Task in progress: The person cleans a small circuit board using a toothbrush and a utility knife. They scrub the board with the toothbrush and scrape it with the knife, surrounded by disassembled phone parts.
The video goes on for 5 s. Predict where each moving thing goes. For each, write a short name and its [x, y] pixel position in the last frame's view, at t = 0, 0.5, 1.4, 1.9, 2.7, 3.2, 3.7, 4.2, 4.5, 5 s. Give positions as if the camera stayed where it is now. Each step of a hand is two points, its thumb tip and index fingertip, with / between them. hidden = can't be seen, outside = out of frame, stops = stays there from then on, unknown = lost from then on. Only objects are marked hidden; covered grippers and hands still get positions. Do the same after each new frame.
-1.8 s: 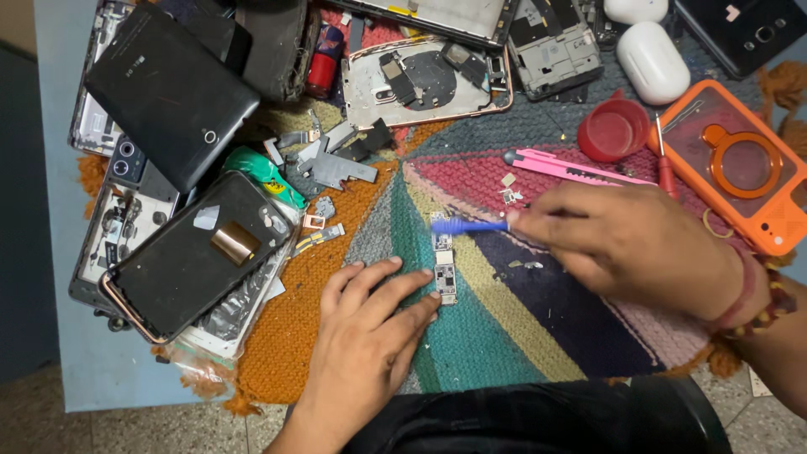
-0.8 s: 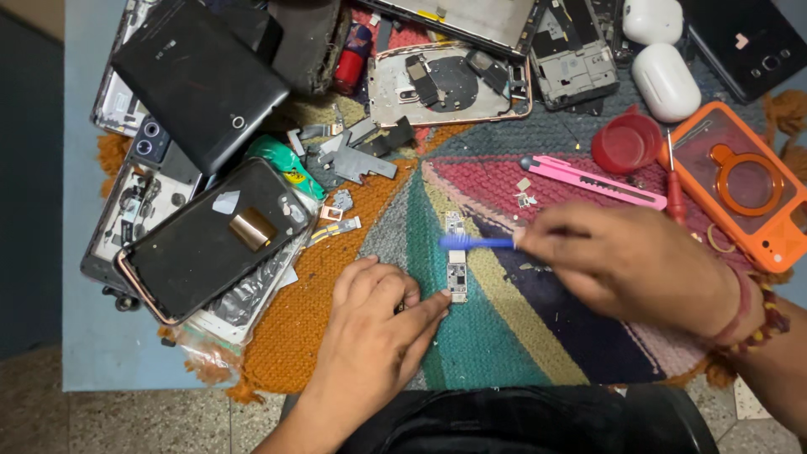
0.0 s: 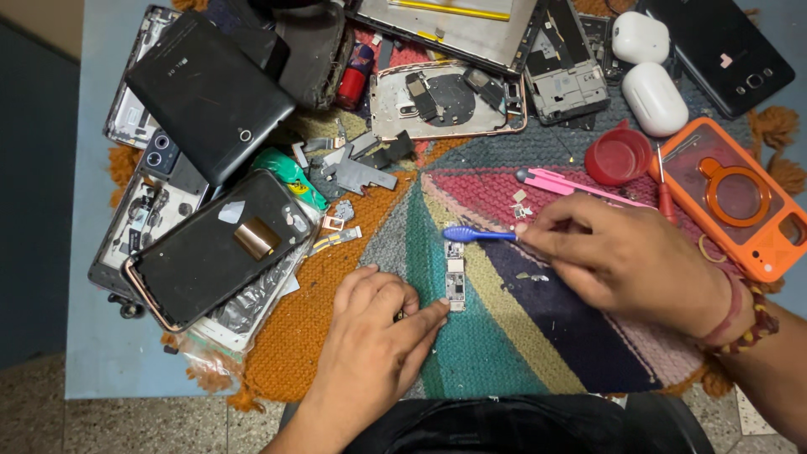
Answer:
blue and pink toothbrush: [513, 236] [508, 266] [511, 275] [516, 294] [519, 263] [516, 282] [518, 283] [517, 269] [517, 288] [517, 273]
left hand: [441, 331]/[447, 310] [442, 330]/[448, 311] [443, 329]/[434, 314] stops
right hand: [552, 267]/[519, 250] [550, 285]/[511, 267] [556, 294]/[521, 280] [561, 298]/[524, 289] [558, 281]/[526, 267] [557, 291]/[526, 281] [560, 293]/[530, 282] [559, 287]/[530, 274] [556, 294]/[524, 284] [559, 284]/[527, 272]

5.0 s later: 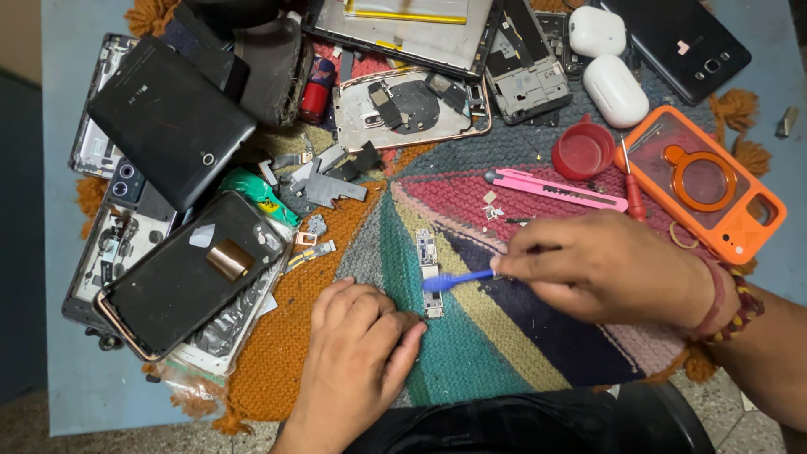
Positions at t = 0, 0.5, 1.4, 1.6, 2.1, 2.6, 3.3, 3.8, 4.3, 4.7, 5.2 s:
blue and pink toothbrush: [490, 274] [489, 279] [489, 286] [489, 268] [488, 290] [486, 281] [487, 288] [485, 271] [482, 262] [482, 268] [483, 259]
right hand: [532, 281]/[500, 272] [530, 289]/[499, 278] [526, 292]/[497, 282] [530, 281]/[497, 269] [521, 294]/[494, 285] [529, 290]/[495, 278] [529, 292]/[498, 281] [526, 285]/[495, 275] [526, 278]/[492, 265] stops

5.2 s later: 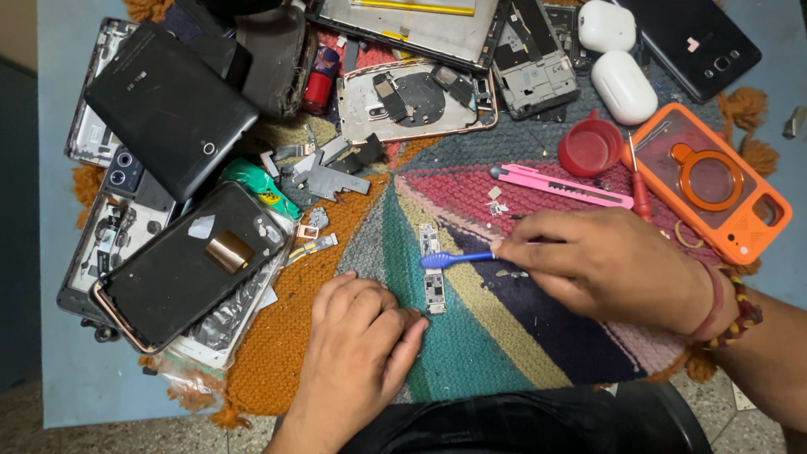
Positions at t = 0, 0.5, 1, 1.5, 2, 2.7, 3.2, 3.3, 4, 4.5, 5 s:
blue and pink toothbrush: [490, 255] [491, 276] [491, 271] [489, 260] [490, 257] [487, 242] [484, 253] [486, 249] [485, 246] [484, 248] [483, 275]
right hand: [532, 275]/[502, 261] [531, 287]/[498, 275] [533, 281]/[499, 268] [536, 275]/[500, 261] [533, 272]/[498, 253] [529, 264]/[495, 243] [527, 268]/[492, 246] [526, 267]/[492, 247] [526, 266]/[493, 245] [525, 268]/[492, 246] [524, 289]/[486, 273]

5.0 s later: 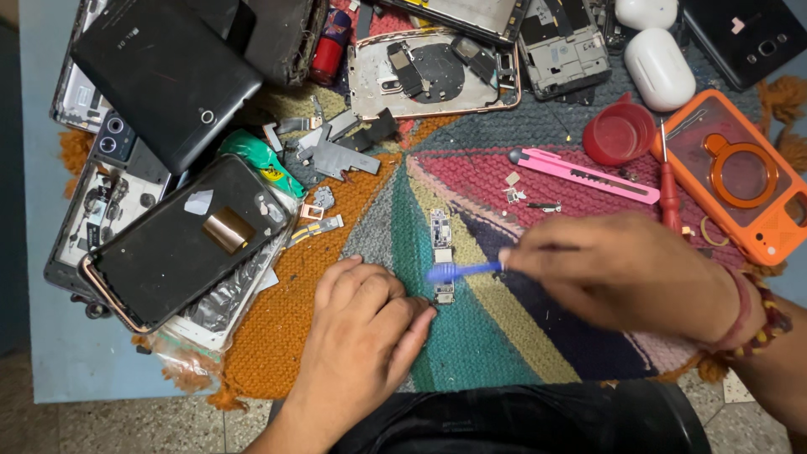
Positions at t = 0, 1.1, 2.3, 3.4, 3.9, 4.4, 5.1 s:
blue and pink toothbrush: [498, 266] [529, 183] [500, 233] [500, 220] [499, 225] [491, 239] [490, 230]
left hand: [433, 321]/[419, 310] [433, 320]/[422, 304] [431, 321]/[434, 296] stops
right hand: [541, 282]/[502, 264] [554, 211]/[538, 186] [547, 256]/[509, 232] [539, 251]/[502, 228] [539, 254]/[502, 232] [540, 258]/[490, 239] [538, 260]/[496, 238]

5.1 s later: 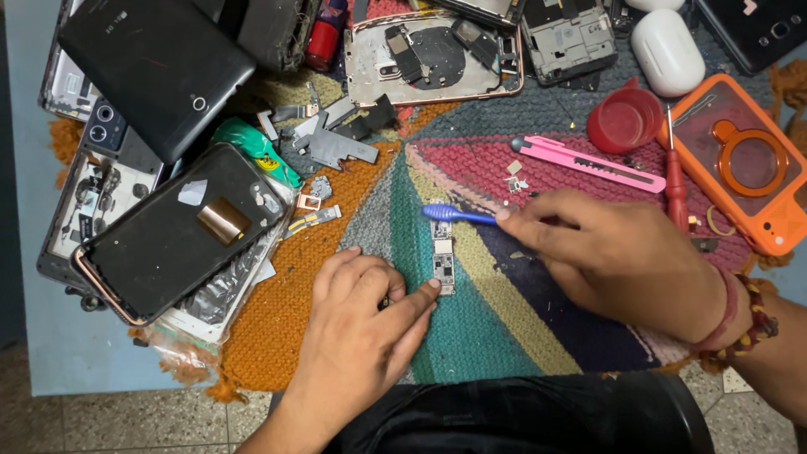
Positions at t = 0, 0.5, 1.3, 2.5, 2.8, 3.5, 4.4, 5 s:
blue and pink toothbrush: [497, 221] [501, 235] [499, 260] [504, 246] [509, 229] [502, 245] [520, 204] [590, 122]
right hand: [546, 251]/[503, 229] [552, 263]/[510, 241] [535, 294]/[491, 259] [556, 274]/[505, 244] [551, 260]/[511, 235] [550, 259]/[508, 239] [562, 218]/[529, 201] [610, 144]/[604, 133]

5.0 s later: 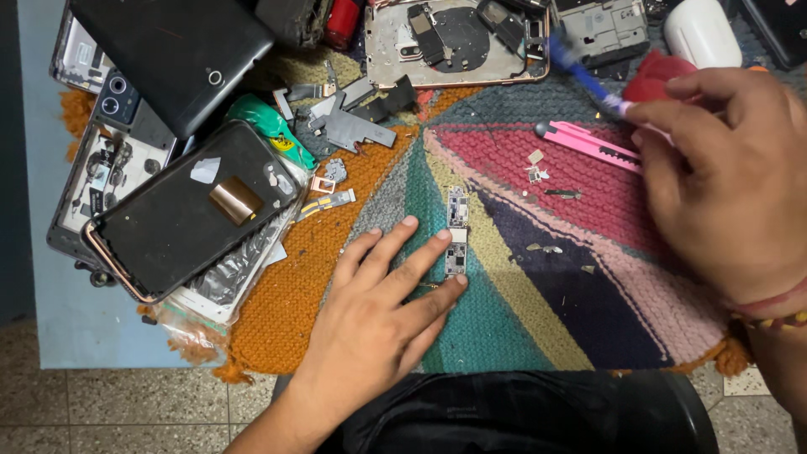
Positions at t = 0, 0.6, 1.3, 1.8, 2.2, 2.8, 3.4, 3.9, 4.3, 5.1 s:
pink utility knife: [605, 150] [594, 151] [623, 242] [577, 306] [567, 305] [565, 304] [576, 297] [591, 256] [590, 268] [589, 272]
left hand: [446, 312]/[463, 285] [429, 314]/[461, 286] [447, 310]/[458, 286] [448, 315]/[460, 284] [449, 312]/[461, 285] [449, 313]/[460, 285] [449, 312]/[461, 285] [454, 309]/[456, 292] [454, 308]/[456, 291] [456, 306]/[450, 299]
right hand: [643, 133]/[638, 121] [609, 177]/[611, 142] [593, 258]/[599, 247] [581, 330]/[554, 306] [565, 330]/[543, 312] [565, 331]/[544, 310] [560, 326]/[545, 304] [549, 281]/[547, 248] [552, 292]/[548, 258] [546, 294]/[543, 262]

